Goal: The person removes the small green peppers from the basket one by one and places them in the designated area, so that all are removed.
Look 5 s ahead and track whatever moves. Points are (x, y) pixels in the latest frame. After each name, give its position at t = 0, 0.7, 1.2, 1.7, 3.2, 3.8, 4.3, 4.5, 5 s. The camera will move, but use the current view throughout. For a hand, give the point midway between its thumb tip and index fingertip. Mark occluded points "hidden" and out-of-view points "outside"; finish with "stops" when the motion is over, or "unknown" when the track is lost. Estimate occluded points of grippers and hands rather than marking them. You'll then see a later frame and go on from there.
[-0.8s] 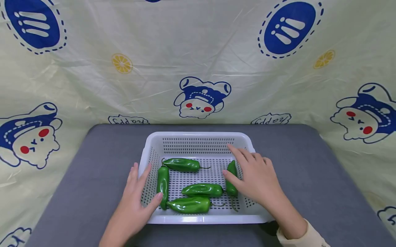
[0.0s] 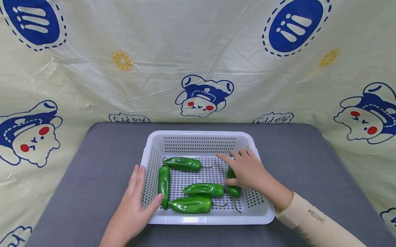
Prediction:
small green pepper: (233, 183) (234, 183) (235, 182) (231, 177) (227, 169) (233, 162) (255, 160) (265, 157) (278, 157)
right hand: (226, 167) (228, 170) (230, 176) (227, 171) (225, 161) (231, 154) (251, 152) (262, 148) (277, 148)

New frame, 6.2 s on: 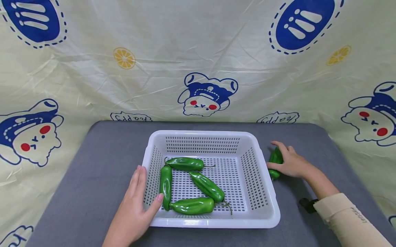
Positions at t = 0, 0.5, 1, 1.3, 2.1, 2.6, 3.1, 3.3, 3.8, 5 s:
small green pepper: (186, 164) (186, 164) (186, 164) (186, 164) (186, 164) (186, 164) (183, 164) (182, 165) (182, 167) (183, 173)
left hand: (162, 178) (162, 178) (163, 180) (163, 181) (164, 186) unknown
right hand: (274, 151) (275, 136) (252, 126) (236, 123) (198, 146) (193, 160) (191, 166) (190, 169) (187, 170) (183, 178)

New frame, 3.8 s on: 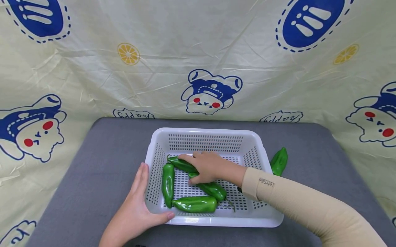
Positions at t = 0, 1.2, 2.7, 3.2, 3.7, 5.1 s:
small green pepper: (185, 165) (186, 171) (185, 176) (188, 175) (195, 170) (269, 146)
right hand: (190, 169) (186, 176) (185, 179) (188, 178) (193, 172) (262, 142)

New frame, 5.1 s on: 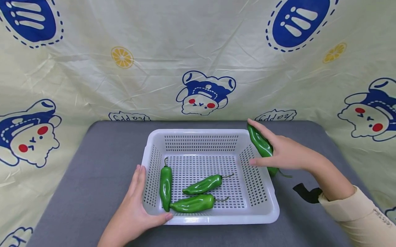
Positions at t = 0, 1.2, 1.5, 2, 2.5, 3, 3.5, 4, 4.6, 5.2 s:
small green pepper: (262, 144) (272, 159) (270, 159) (267, 162) (266, 159) stops
right hand: (255, 140) (269, 153) (266, 153) (258, 155) (260, 165) (275, 140) (254, 128) (226, 135) (203, 152) (183, 180)

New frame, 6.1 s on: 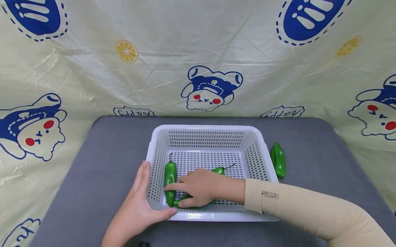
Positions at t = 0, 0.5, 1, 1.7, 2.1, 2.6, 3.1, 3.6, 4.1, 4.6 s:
small green pepper: (215, 172) (197, 184) (202, 171) (196, 166) (191, 164) (193, 168) (196, 170) (196, 170) (203, 163) (225, 154)
right hand: (178, 195) (196, 180) (198, 181) (195, 160) (194, 164) (195, 162) (197, 167) (194, 167) (199, 158) (220, 149)

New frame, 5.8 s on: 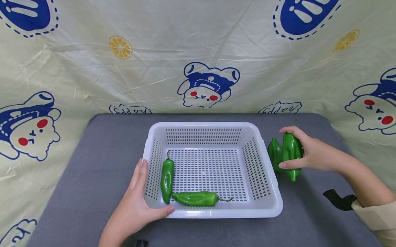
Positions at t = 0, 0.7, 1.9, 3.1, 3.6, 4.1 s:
small green pepper: (292, 155) (298, 165) (293, 167) stops
right hand: (285, 147) (291, 156) (293, 144) (184, 159) (180, 192) (182, 200)

